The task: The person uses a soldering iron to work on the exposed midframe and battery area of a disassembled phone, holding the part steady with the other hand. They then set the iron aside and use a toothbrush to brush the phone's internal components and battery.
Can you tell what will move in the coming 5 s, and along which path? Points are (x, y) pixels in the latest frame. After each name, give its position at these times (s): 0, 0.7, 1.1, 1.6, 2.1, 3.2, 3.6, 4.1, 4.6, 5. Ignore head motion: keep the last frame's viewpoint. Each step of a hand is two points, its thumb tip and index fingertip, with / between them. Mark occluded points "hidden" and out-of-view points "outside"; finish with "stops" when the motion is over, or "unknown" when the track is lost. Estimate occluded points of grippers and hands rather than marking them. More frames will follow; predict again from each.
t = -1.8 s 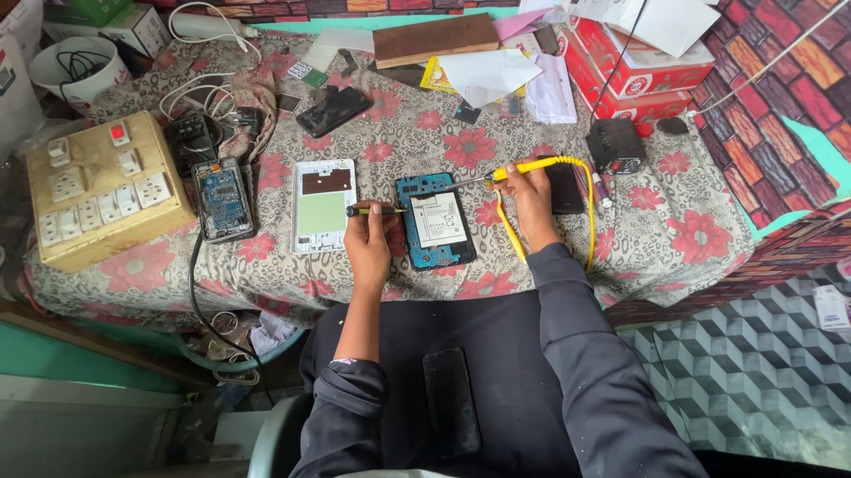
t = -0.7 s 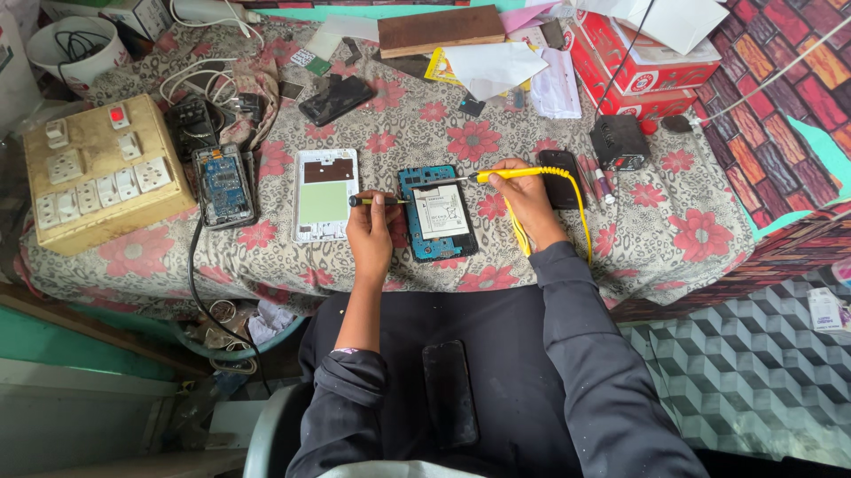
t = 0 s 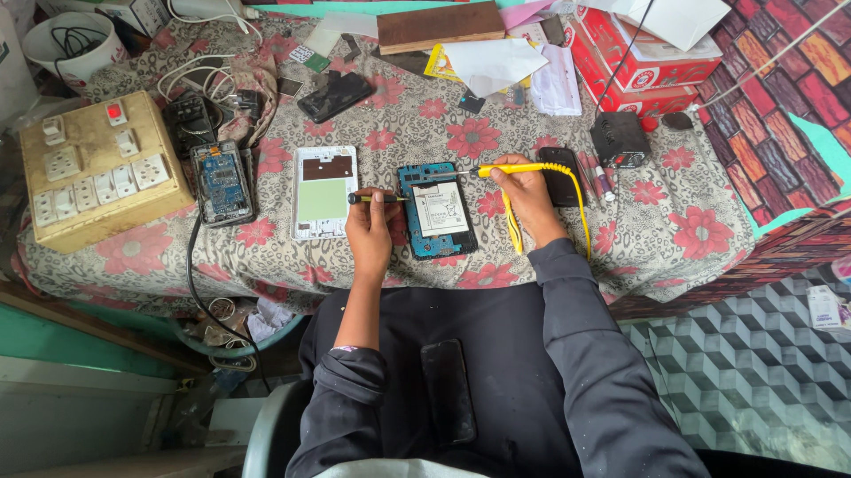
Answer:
yellow soldering iron: (499, 170) (485, 165) (483, 165) (480, 166) (506, 164) stops
right hand: (494, 172)/(496, 165) (478, 166)/(481, 157) (475, 166)/(474, 156) (473, 171)/(471, 159) (503, 159)/(499, 157) (510, 156)/(510, 156) (507, 157)/(507, 156) stops

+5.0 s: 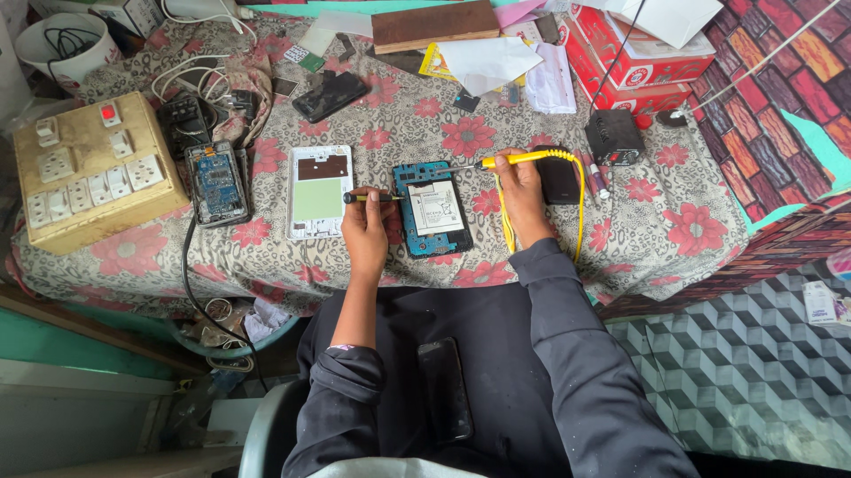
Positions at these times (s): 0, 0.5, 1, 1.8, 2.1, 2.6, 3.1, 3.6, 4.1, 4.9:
yellow soldering iron: (503, 161) (502, 164) (501, 166) (499, 168) (502, 167) (494, 169) (468, 148) (485, 142) (497, 146) (487, 149)
right hand: (498, 157)/(497, 154) (500, 159)/(498, 158) (497, 163)/(498, 163) (499, 163)/(498, 163) (502, 162)/(500, 163) (491, 164)/(494, 165) (446, 158)/(456, 146) (462, 150)/(480, 121) (476, 147)/(484, 144) (467, 155)/(474, 148)

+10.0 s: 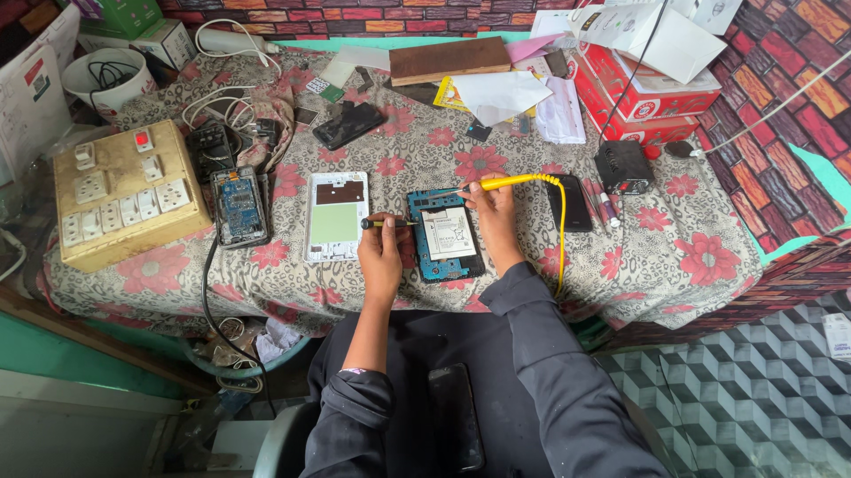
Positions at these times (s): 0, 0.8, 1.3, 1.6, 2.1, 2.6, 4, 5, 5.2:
yellow soldering iron: (496, 183) (498, 183) (498, 183) (500, 183) (490, 185) (483, 186) stops
right hand: (474, 184)/(482, 179) (475, 185)/(483, 178) (476, 185)/(484, 176) (477, 184)/(485, 177) (469, 188)/(475, 182) (462, 191)/(466, 184) stops

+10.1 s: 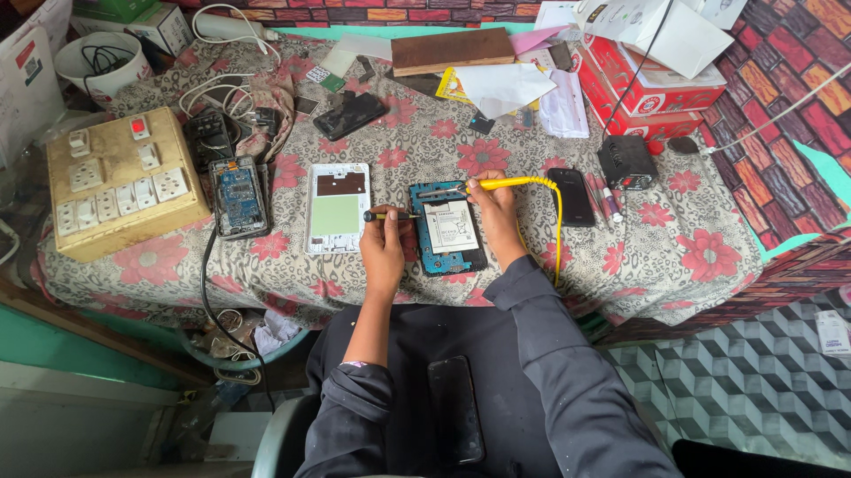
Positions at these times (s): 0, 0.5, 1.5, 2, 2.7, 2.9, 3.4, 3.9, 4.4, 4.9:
right hand: (470, 181)/(475, 179) (465, 185)/(471, 183) (464, 185)/(469, 182) (465, 185)/(472, 182) (465, 184)/(473, 181) (479, 179)/(487, 178) (472, 181)/(482, 179) (471, 181)/(481, 179) (487, 176)/(495, 179) (484, 177)/(494, 180)

